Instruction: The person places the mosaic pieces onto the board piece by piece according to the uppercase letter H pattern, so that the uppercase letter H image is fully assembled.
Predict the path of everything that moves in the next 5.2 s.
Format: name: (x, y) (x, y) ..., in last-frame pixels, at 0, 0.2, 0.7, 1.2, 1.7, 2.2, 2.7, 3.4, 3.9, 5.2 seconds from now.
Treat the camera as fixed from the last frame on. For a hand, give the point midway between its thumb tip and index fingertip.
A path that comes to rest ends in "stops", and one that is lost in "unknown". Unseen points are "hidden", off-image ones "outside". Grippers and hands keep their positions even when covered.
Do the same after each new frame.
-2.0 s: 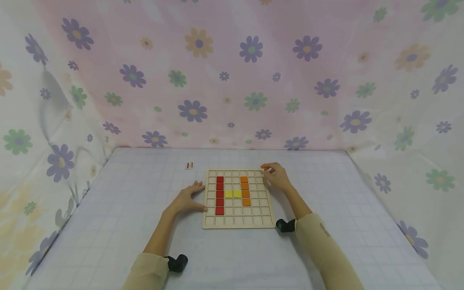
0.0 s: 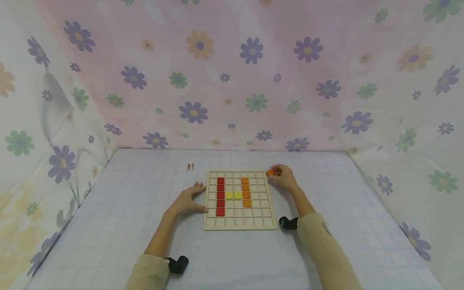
orange square mosaic tile: (270, 172) (270, 175) (260, 188) (250, 202) (249, 205) (250, 208) (250, 210) stops
right hand: (275, 173) (273, 176) (265, 190) (254, 202) (252, 208) (253, 209) (253, 212) (249, 213) stops

